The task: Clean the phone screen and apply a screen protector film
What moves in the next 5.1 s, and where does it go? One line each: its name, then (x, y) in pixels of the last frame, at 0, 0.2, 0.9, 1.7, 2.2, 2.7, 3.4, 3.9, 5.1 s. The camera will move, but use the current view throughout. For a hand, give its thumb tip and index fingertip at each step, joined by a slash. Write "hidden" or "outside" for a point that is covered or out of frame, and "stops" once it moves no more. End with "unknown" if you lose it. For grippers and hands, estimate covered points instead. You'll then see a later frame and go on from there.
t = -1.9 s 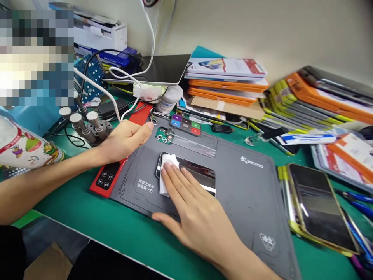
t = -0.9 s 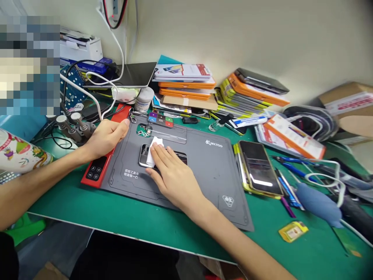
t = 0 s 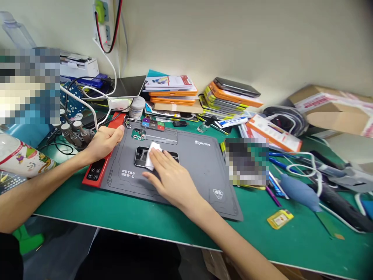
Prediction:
white cleaning cloth: (153, 155) (172, 164) (171, 159) (138, 155) (140, 151) (152, 162) (167, 157) (174, 168) (150, 158)
left hand: (125, 127)/(111, 144) (124, 129)/(110, 145) (125, 130)/(111, 146) (125, 132)/(111, 147) (126, 132)/(111, 147) (127, 134)/(111, 148) stops
right hand: (144, 174)/(149, 152) (167, 186)/(171, 160) (165, 178)/(169, 155) (123, 177)/(134, 151) (127, 175)/(135, 152) (141, 182)/(147, 157) (158, 176)/(163, 154) (171, 185)/(170, 163) (139, 180)/(146, 155)

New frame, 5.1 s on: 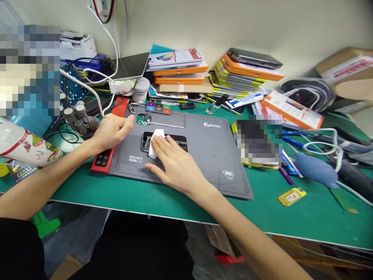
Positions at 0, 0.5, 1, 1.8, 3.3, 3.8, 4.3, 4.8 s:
white cleaning cloth: (156, 142) (171, 142) (181, 144) (182, 144) (177, 145) (175, 139) (171, 140) (164, 138)
right hand: (146, 165)/(152, 140) (160, 159)/(163, 139) (177, 163)/(175, 139) (176, 163)/(177, 140) (171, 167)/(174, 139) (168, 162)/(171, 136) (163, 164)/(166, 137) (154, 164)/(158, 135)

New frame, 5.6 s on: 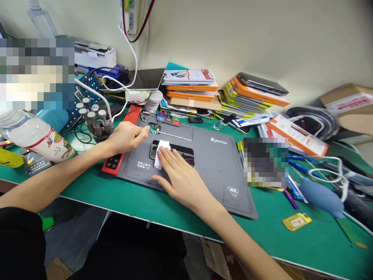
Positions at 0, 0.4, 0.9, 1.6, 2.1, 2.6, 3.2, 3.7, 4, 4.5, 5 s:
white cleaning cloth: (161, 153) (155, 150) (182, 159) (215, 143) (222, 145) stops
clear screen protector: (175, 133) (175, 133) (175, 133) (175, 133) (175, 133) (177, 130) (178, 126) (175, 139) (179, 142) stops
left hand: (148, 130)/(131, 142) (148, 131)/(130, 142) (146, 129)/(128, 138) (160, 129)/(156, 115) (160, 117)/(159, 114) (166, 121)/(164, 114) (161, 121)/(161, 108) (166, 126)/(167, 126) (164, 117)/(163, 115) (167, 117)/(166, 116) (168, 124)/(169, 117)
right hand: (151, 176)/(155, 150) (149, 166)/(147, 148) (191, 156)/(178, 154) (232, 144)/(218, 136) (200, 133)/(193, 125) (208, 132)/(201, 123) (226, 127)/(201, 122) (222, 134)/(198, 128) (216, 143)/(191, 139) (201, 156)/(188, 139) (202, 154)/(199, 131)

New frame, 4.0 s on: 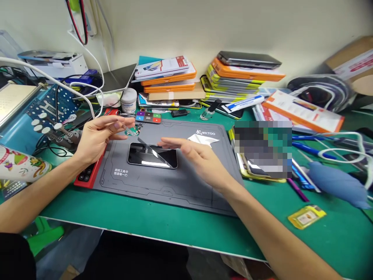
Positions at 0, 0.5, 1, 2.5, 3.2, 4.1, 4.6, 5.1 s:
clear screen protector: (149, 145) (150, 145) (153, 142) (154, 156) (154, 154) stops
left hand: (124, 124)/(126, 120) (122, 124)/(124, 122) (131, 130)/(137, 120) (133, 164)/(135, 143) (133, 161)/(134, 141) stops
right hand: (178, 146)/(161, 141) (166, 162)/(158, 141) (176, 156)/(171, 131) (174, 164)/(166, 139) (174, 162)/(171, 139) stops

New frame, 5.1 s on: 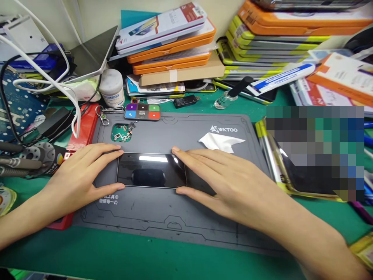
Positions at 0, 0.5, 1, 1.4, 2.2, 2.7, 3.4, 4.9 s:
white cleaning cloth: (220, 142) (220, 142) (220, 142) (220, 142) (215, 158) (178, 188) (181, 176) (182, 174)
right hand: (181, 183)/(174, 152) (181, 183)/(175, 152) (181, 183)/(175, 153) (192, 186)/(180, 149) (222, 156)/(209, 154) (187, 205)/(181, 192) (186, 184)/(177, 184) (191, 189)/(178, 184)

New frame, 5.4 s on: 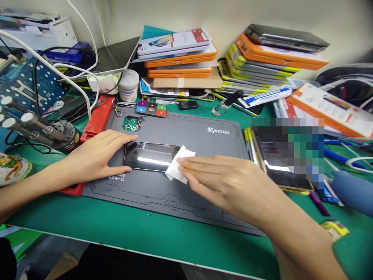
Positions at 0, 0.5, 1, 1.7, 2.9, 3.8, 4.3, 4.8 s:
white cleaning cloth: (181, 165) (173, 165) (174, 155) (173, 153) (158, 167) (152, 167) (160, 153) (154, 159)
right hand: (189, 174)/(179, 170) (179, 175)/(170, 164) (179, 169)/(171, 159) (176, 170)/(167, 158) (168, 172)/(155, 164) (164, 176)/(149, 170) (165, 168)/(155, 159) (159, 174)/(151, 162)

